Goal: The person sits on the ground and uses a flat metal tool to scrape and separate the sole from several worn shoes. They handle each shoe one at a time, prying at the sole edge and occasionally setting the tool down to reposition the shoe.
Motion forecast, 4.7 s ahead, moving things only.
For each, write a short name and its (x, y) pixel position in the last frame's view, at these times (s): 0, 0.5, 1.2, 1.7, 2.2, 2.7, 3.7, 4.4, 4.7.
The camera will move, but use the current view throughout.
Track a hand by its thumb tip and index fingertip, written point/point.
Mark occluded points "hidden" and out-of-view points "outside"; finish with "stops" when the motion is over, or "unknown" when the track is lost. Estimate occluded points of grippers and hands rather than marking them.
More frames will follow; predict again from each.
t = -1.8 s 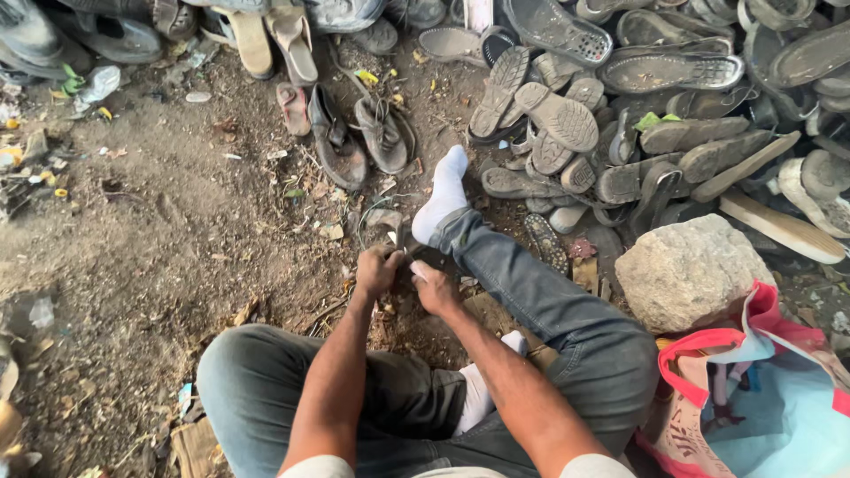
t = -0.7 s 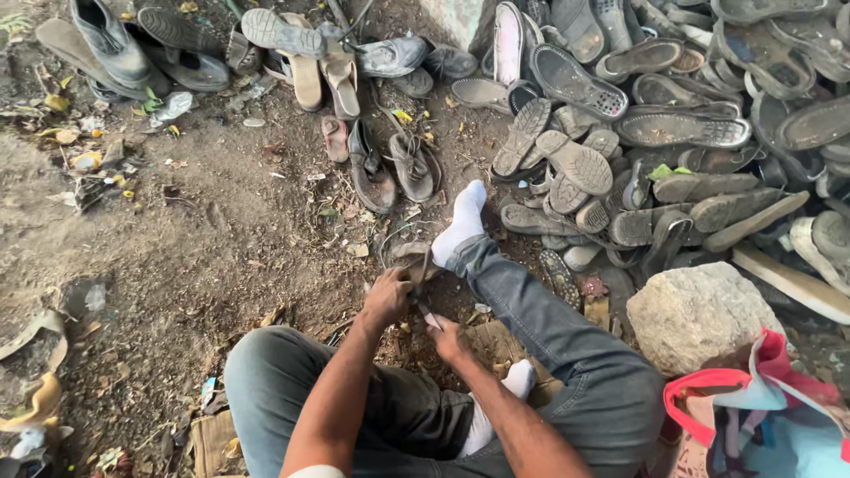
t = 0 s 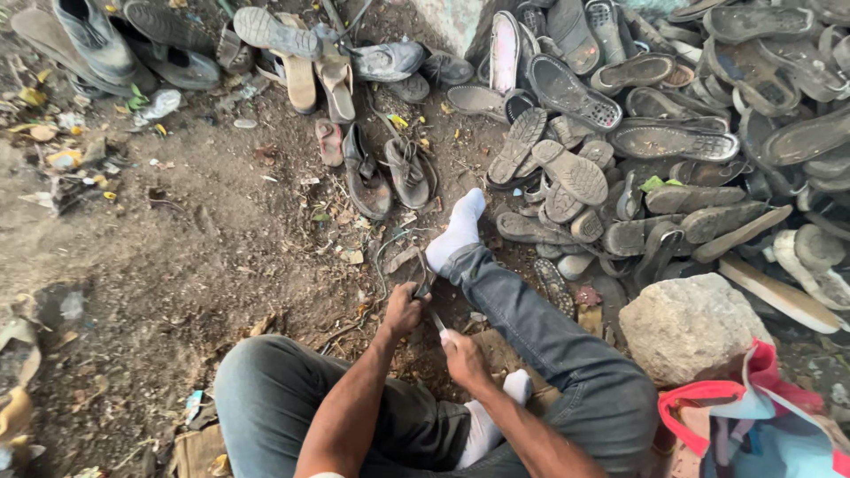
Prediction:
flat metal knife with pale handle: (437, 323) (435, 329) (425, 349) (427, 299) (422, 320) (438, 313) (464, 329) (443, 321) (437, 314)
worn brown sandal with dark strap: (414, 271) (417, 279) (424, 298) (414, 300) (418, 297) (424, 304) (428, 297) (411, 274) (420, 274)
left hand: (430, 293)/(421, 295) (427, 287)/(426, 292) (419, 289)/(415, 287) (403, 302)/(397, 301) (402, 312)/(395, 309) (409, 320)/(400, 330) (383, 322)/(371, 324) (418, 290)/(412, 289) (420, 295)/(415, 295)
right hand: (442, 322)/(440, 320) (437, 338)/(436, 335) (423, 366)/(423, 361) (440, 325)/(438, 310) (437, 334)/(425, 315) (462, 336)/(453, 318) (485, 353)/(480, 346) (451, 338)/(447, 326) (450, 332)/(449, 316)

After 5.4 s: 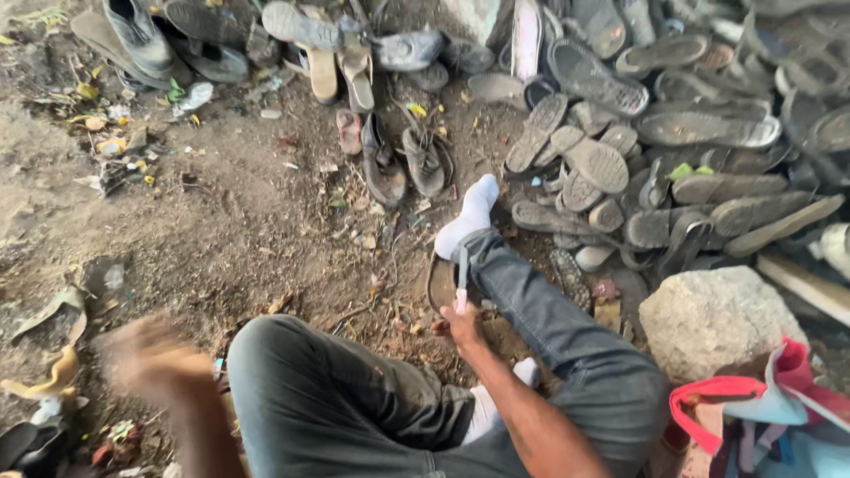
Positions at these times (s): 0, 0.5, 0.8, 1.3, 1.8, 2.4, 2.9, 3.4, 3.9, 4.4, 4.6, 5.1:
flat metal knife with pale handle: (462, 281) (750, 202) (544, 233) (631, 304) (676, 295) (736, 283) (619, 260) (428, 285) (445, 314) (426, 309) (416, 335) (419, 336)
worn brown sandal with dark strap: (445, 281) (711, 137) hidden hidden hidden hidden hidden hidden hidden hidden hidden hidden
dark leather sandal: (381, 162) (385, 152) (378, 136) (374, 246) (400, 271) (413, 278) (410, 278) (418, 280) (423, 282) (423, 283) (423, 287) (430, 286)
left hand: (220, 302)/(209, 298) (404, 193)/(401, 188) (405, 166)/(398, 156) (425, 267)/(420, 253) (379, 259)/(381, 246) (388, 281)/(386, 279) (396, 288)/(394, 289) (415, 303)/(412, 297) (418, 301)/(414, 297) (417, 298)/(413, 292) (418, 294)/(416, 287) (423, 291)/(421, 292)
right hand: (445, 308)/(452, 306) (634, 216)/(624, 220) (550, 261)/(545, 266) (678, 295)/(683, 301) (706, 307)/(711, 313) (736, 299)/(757, 306) (621, 279)/(611, 263) (440, 306)/(441, 306) (450, 320)/(448, 312) (429, 325)/(428, 332) (425, 331)/(422, 326) (418, 344)/(418, 339)

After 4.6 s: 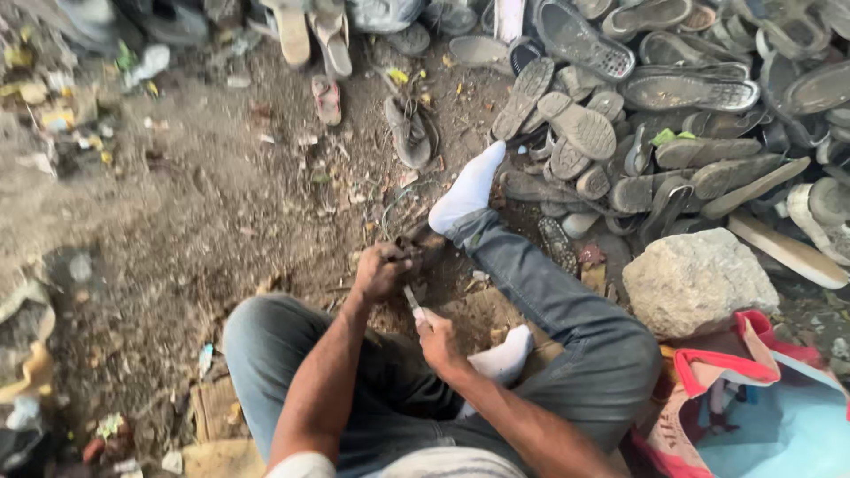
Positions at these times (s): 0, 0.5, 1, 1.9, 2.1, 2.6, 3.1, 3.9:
flat metal knife with pale handle: (413, 303) (416, 304) (453, 277) (455, 305) (452, 291) (443, 284) (450, 293) (399, 308)
dark leather sandal: (416, 255) (423, 253) (439, 243) (451, 246) (453, 247) (443, 244) (456, 244) (377, 242)
left hand: (412, 262)/(409, 254) (416, 258)/(414, 260) (450, 263)/(443, 265) (455, 240)/(457, 238) (452, 236)/(455, 237) (416, 234)/(424, 234) (451, 276)/(456, 270) (416, 231)/(412, 229)
right hand: (421, 297)/(418, 293) (416, 312)/(415, 307) (452, 286)/(448, 281) (453, 317)/(452, 312) (447, 306)/(445, 307) (440, 299)/(439, 291) (450, 305)/(448, 305) (412, 317)/(415, 318)

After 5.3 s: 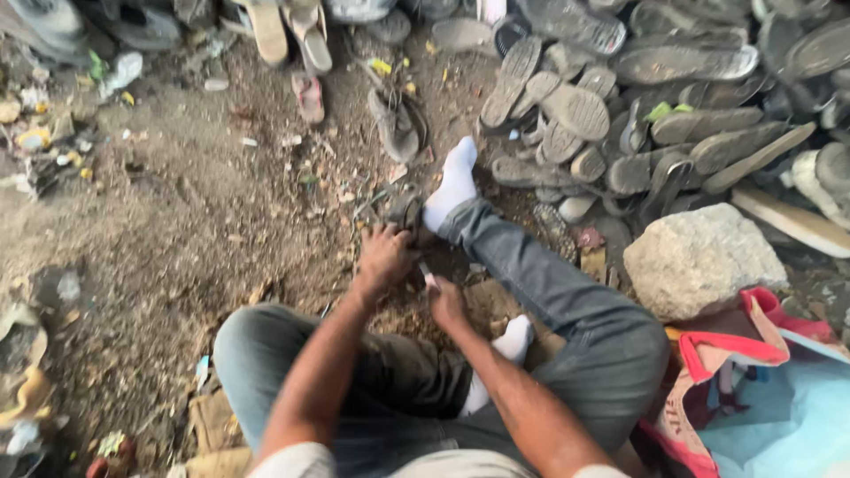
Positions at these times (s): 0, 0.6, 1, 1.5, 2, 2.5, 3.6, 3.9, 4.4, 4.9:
flat metal knife with pale handle: (426, 272) (407, 296) (393, 313) (424, 301) (444, 316) (439, 292) (416, 247) (413, 262) (420, 292) (431, 284)
dark leather sandal: (401, 226) (397, 239) (396, 246) (411, 242) (420, 239) (423, 244) (401, 235) (403, 236) (414, 253) (419, 262)
left hand: (417, 255)/(407, 251) (391, 251)/(389, 253) (389, 259)/(371, 259) (418, 277)/(408, 287) (441, 262)/(431, 275) (431, 261)/(428, 273) (404, 249)/(403, 257) (404, 260)/(401, 267) (394, 279)/(392, 284) (371, 306)/(362, 298)
right hand: (430, 285)/(429, 281) (410, 312)/(412, 320) (398, 326)/(398, 338) (424, 304)/(424, 307) (445, 324)/(445, 328) (434, 311)/(429, 314) (430, 261)/(427, 258) (423, 272)/(421, 271) (439, 306)/(437, 303) (485, 326)/(487, 325)

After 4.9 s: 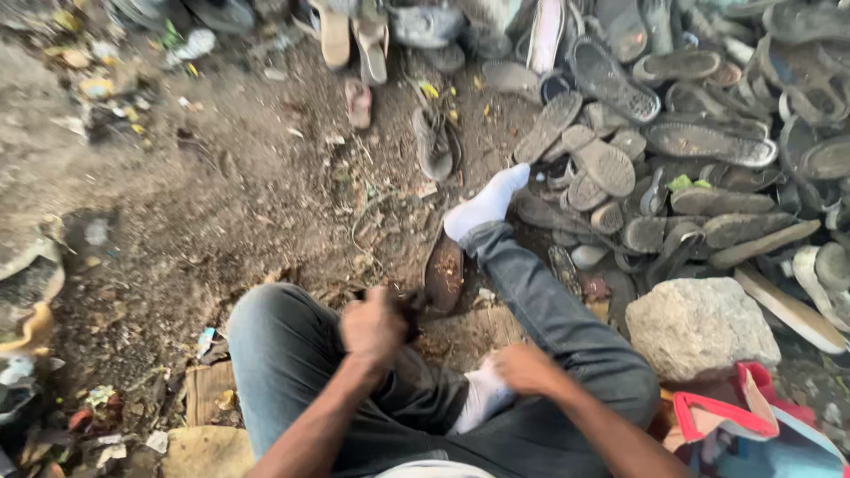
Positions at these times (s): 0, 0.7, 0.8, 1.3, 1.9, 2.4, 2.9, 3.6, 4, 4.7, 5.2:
flat metal knife with pale handle: (444, 298) (458, 292) (461, 313) (452, 294) (474, 299) (470, 287) (477, 279) (568, 169) (376, 107) (448, 278) (475, 287)
dark leather sandal: (442, 272) (442, 273) (441, 272) (441, 279) (441, 287) (438, 268) (445, 268) (572, 148) hidden hidden hidden
small pink sandal: (357, 102) (357, 102) (357, 102) (357, 102) (357, 102) (357, 102) (357, 102) (357, 102) (357, 102) (425, 285) (416, 285)
left hand: (388, 306)/(381, 296) (440, 277)/(433, 256) (440, 279)/(435, 260) (426, 271)/(432, 240) (433, 276)/(433, 269) (190, 233)/(184, 228) (402, 298)/(415, 280) (227, 241)/(215, 232) (396, 240)/(388, 232) (429, 257)/(428, 247) (424, 269)/(418, 270)
right hand: (490, 348)/(491, 348) (469, 314)/(464, 307) (470, 327)/(468, 328) (458, 314)/(457, 302) (482, 324)/(481, 310) (458, 304)/(470, 300) (447, 302)/(453, 304) (567, 168)/(552, 175) (372, 113)/(384, 121) (430, 284)/(434, 287) (453, 308)/(455, 302)

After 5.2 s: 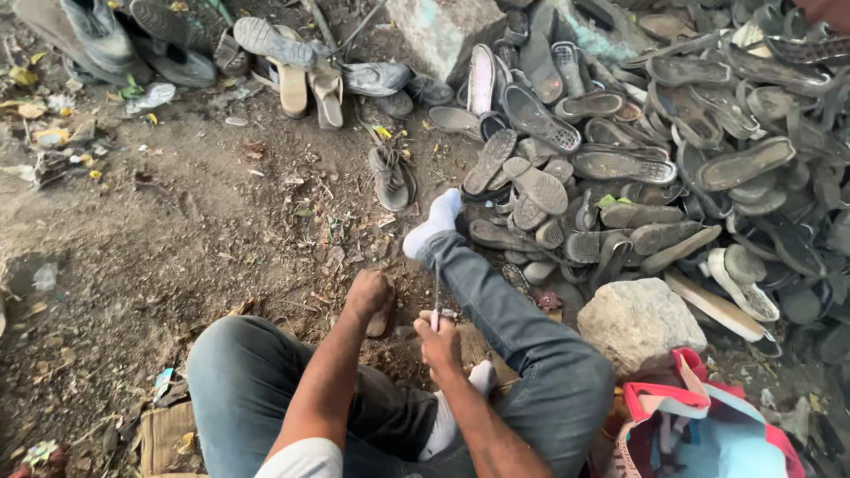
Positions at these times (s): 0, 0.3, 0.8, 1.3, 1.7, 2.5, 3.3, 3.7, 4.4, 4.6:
flat metal knife with pale handle: (436, 303) (414, 316) (404, 300) (391, 282) (395, 289) (388, 296) (521, 235) (387, 157) (383, 144) (392, 209)
small pink sandal: (380, 311) (380, 313) (386, 303) (392, 308) (393, 307) (393, 279) (484, 233) hidden hidden hidden
beige flip-flop: (327, 94) (327, 94) (327, 94) (327, 94) (327, 94) (327, 94) (327, 94) (327, 94) (362, 138) (373, 198)
left hand: (387, 292)/(381, 293) (384, 279)/(382, 282) (389, 276)/(390, 277) (380, 279)/(378, 276) (376, 281)/(378, 276) (183, 236)/(170, 228) (274, 238)/(265, 233) (342, 203)/(332, 187) (349, 205)/(340, 189) (353, 222)/(343, 209)
right hand: (416, 325)/(418, 319) (410, 331)/(416, 322) (410, 320)/(410, 313) (402, 291)/(405, 298) (400, 290)/(403, 295) (401, 315)/(405, 312) (509, 253)/(502, 256) (388, 175)/(391, 180) (373, 170)/(384, 165) (379, 228)/(394, 222)

